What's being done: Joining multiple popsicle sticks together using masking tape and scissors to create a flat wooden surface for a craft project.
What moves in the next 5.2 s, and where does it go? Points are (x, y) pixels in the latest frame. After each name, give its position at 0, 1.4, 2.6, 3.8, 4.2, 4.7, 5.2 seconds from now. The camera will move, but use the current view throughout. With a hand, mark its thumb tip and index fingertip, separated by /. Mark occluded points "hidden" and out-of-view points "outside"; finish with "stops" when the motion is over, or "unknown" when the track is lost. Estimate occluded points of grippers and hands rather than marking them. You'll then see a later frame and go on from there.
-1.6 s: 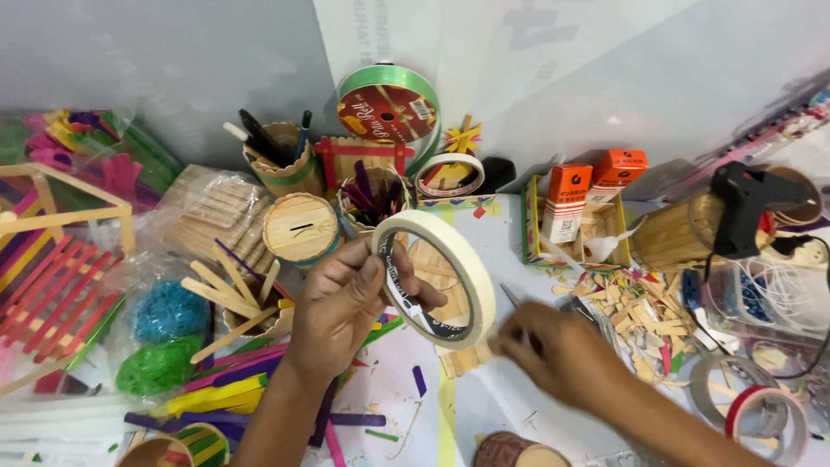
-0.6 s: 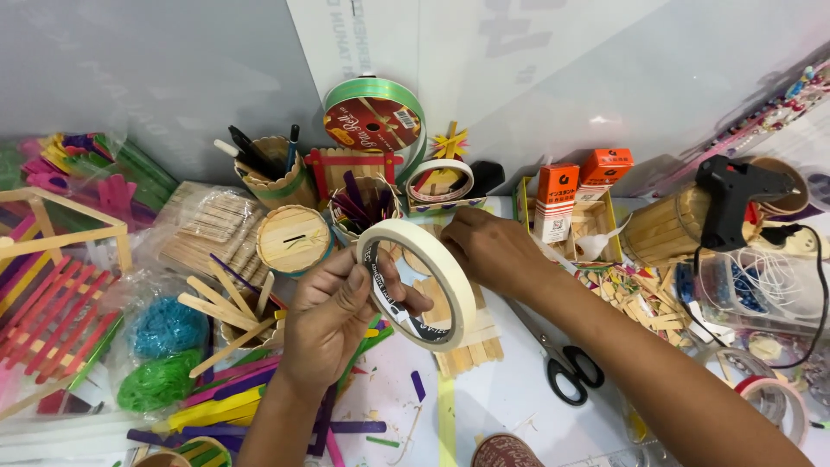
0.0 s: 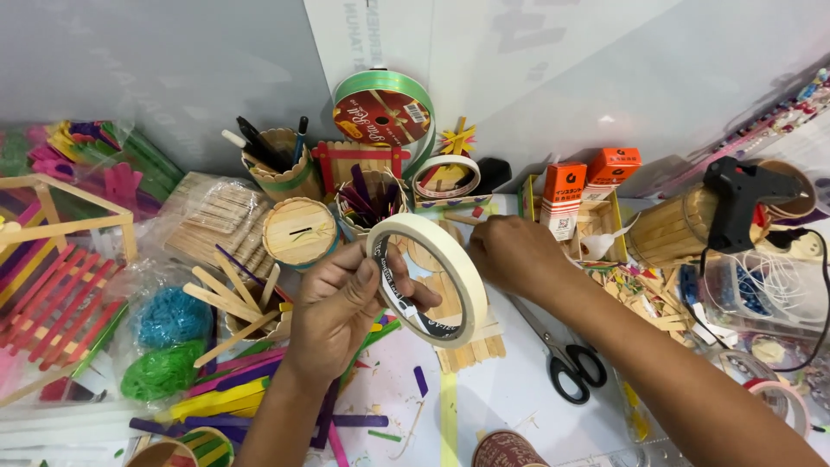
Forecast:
masking tape roll: (425, 280) (429, 276) (432, 259) stops
brown patterned paper cup: (507, 453) (507, 453) (490, 348) (463, 346) (467, 348) (474, 345) (469, 341)
left hand: (373, 263)/(403, 270) (375, 262)/(404, 269) (376, 253)/(402, 253) stops
right hand: (477, 243)/(492, 266) (465, 326)/(475, 299) (500, 395)/(494, 309) (477, 419)/(465, 323) (477, 381)/(470, 328) (505, 375)/(486, 313) (484, 373)/(472, 317)

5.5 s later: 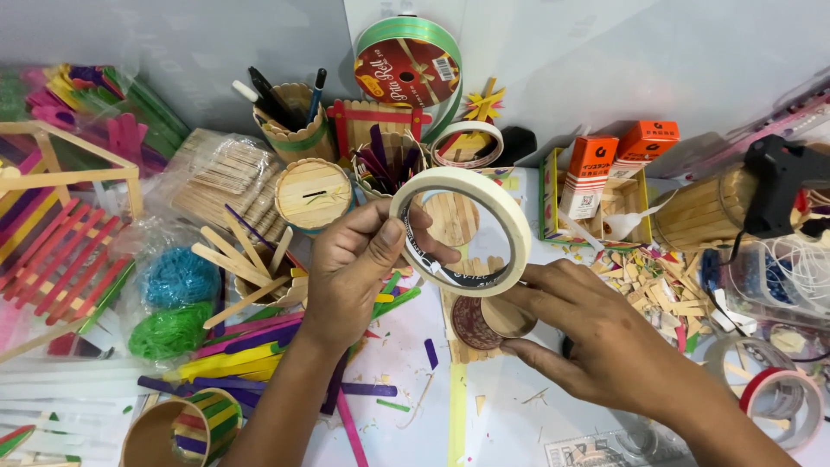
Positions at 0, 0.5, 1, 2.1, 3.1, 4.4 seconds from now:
masking tape roll: (460, 232) (460, 232) (458, 231) (514, 268) (542, 262) hidden
brown patterned paper cup: (492, 317) (496, 319) (496, 320) (519, 192) stops
left hand: (399, 224)/(426, 225) (401, 224)/(427, 225) (398, 222)/(427, 224) (489, 280)/(494, 259) (469, 264)/(463, 275) (458, 305)/(450, 316)
right hand: (505, 346)/(494, 294) (508, 360)/(501, 283) (505, 358)/(489, 293) (512, 307)/(492, 238) (569, 274)/(554, 249) (552, 306)/(550, 319)

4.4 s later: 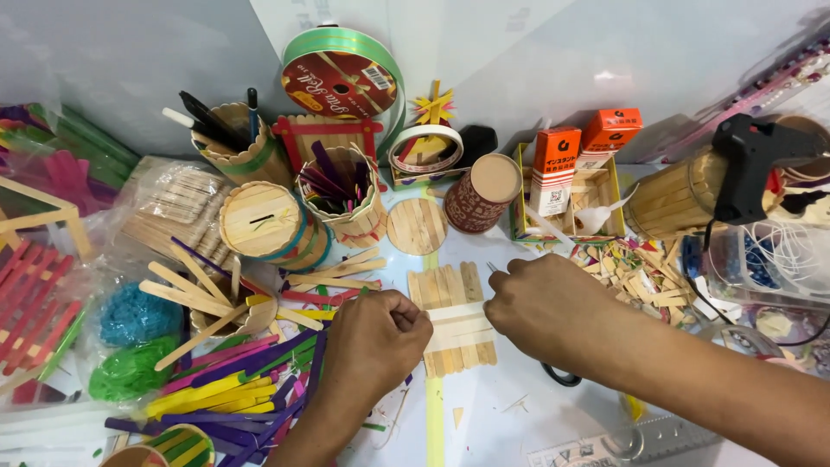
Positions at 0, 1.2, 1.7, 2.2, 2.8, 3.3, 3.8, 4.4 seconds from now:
left hand: (426, 318)/(420, 330) (422, 322)/(418, 334) (419, 323)/(415, 337) (415, 319)/(409, 324) (414, 316)/(406, 330) (486, 379)/(476, 322) (483, 387)/(441, 318) (516, 389)/(482, 310)
right hand: (527, 309)/(526, 323) (518, 306)/(513, 323) (518, 309)/(508, 325) (512, 313)/(503, 319) (520, 317)/(505, 320) (500, 324)/(486, 327) (506, 317)/(497, 325) (520, 303)/(487, 283)

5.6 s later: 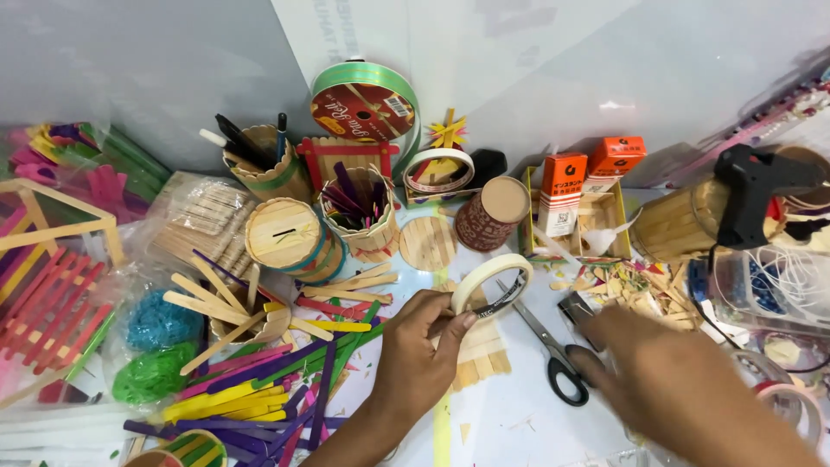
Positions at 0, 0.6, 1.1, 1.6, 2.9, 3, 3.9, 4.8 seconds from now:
masking tape roll: (492, 288) (489, 283) (487, 281) (490, 284) (532, 340) (517, 328) (530, 307) (525, 322)
black-handled scissors: (554, 350) (562, 360) (550, 386) (521, 360) (577, 396) stops
left hand: (470, 316)/(463, 312) (468, 314)/(466, 305) (467, 311)/(466, 307) (468, 316)/(467, 307) (491, 345)/(499, 332) (485, 338)/(484, 290) (498, 333)/(493, 297) (472, 324)/(475, 310)
right hand: (578, 361)/(578, 329) (581, 396)/(573, 358) (564, 433)/(562, 380) (527, 399)/(532, 350) (549, 363)/(538, 319) (550, 352)/(542, 324) (570, 316)/(559, 301) (541, 348)/(531, 315)

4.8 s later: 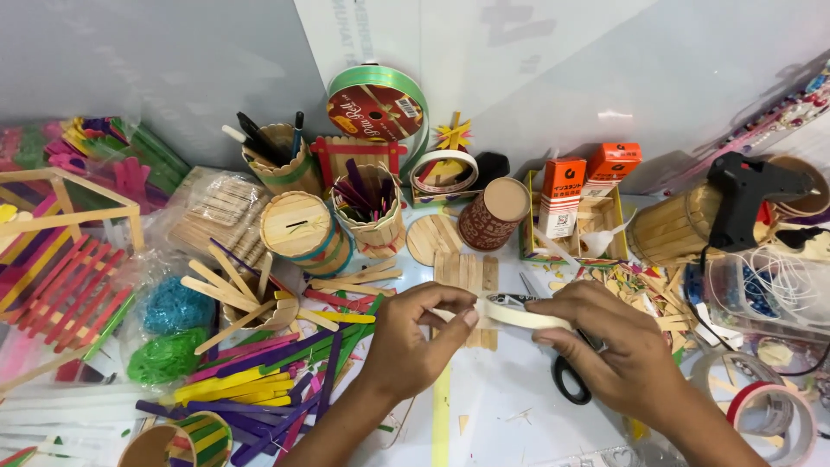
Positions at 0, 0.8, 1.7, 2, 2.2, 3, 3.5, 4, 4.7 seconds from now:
masking tape roll: (524, 314) hidden hidden hidden hidden (580, 306) hidden hidden (538, 327)
left hand: (473, 315)/(476, 303) (449, 327)/(444, 341) (437, 328)/(431, 342) (437, 329)/(432, 342) (437, 329)/(432, 342) (427, 324)/(413, 333) (518, 407)/(480, 328) (520, 419)/(483, 331) (530, 424)/(495, 333)
right hand: (538, 338)/(530, 307) (524, 350)/(505, 343) (534, 338)/(524, 349) (530, 338)/(522, 348) (527, 339)/(520, 347) (529, 335)/(521, 344) (514, 345)/(508, 346) (518, 347)/(508, 348) (544, 339)/(534, 329)

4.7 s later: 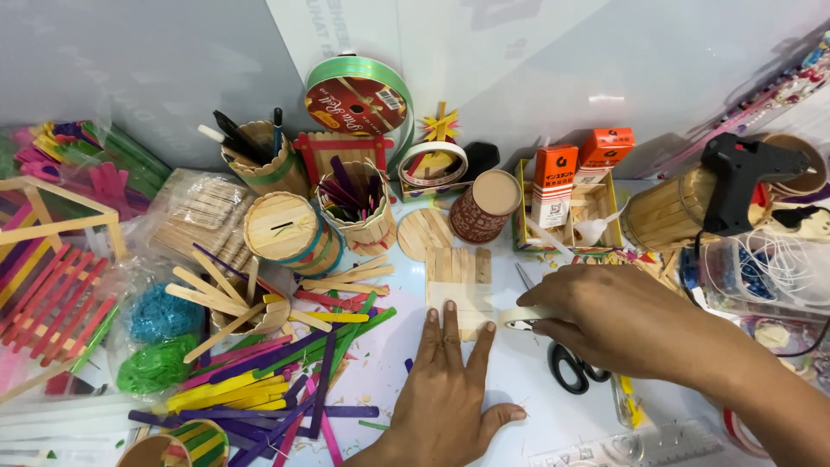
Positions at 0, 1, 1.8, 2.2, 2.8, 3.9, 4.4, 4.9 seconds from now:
masking tape roll: (532, 317) (513, 289) (504, 274) (506, 271) (515, 280) (493, 281) (548, 323) (550, 296)
black-handled scissors: (560, 350) (566, 342) (563, 377) (532, 379) (522, 367) (562, 370) (575, 364) (575, 364)
rectangular popsicle stick panel: (459, 293) (456, 270) (451, 268) (454, 266) (457, 269) (466, 286) stops
left hand: (528, 413)/(490, 324) (480, 299)/(480, 295) (473, 294)/(475, 280) (475, 295)/(476, 283) (481, 300)/(480, 290) (458, 287)/(459, 293) (514, 330)/(509, 319) (460, 262)/(478, 267)
right hand: (538, 328)/(528, 318) (569, 365)/(576, 341) (570, 425)/(577, 377) (535, 426)/(547, 378) (525, 407)/(534, 360) (568, 416)/(576, 369) (585, 375)/(595, 297) (569, 309)/(560, 279)

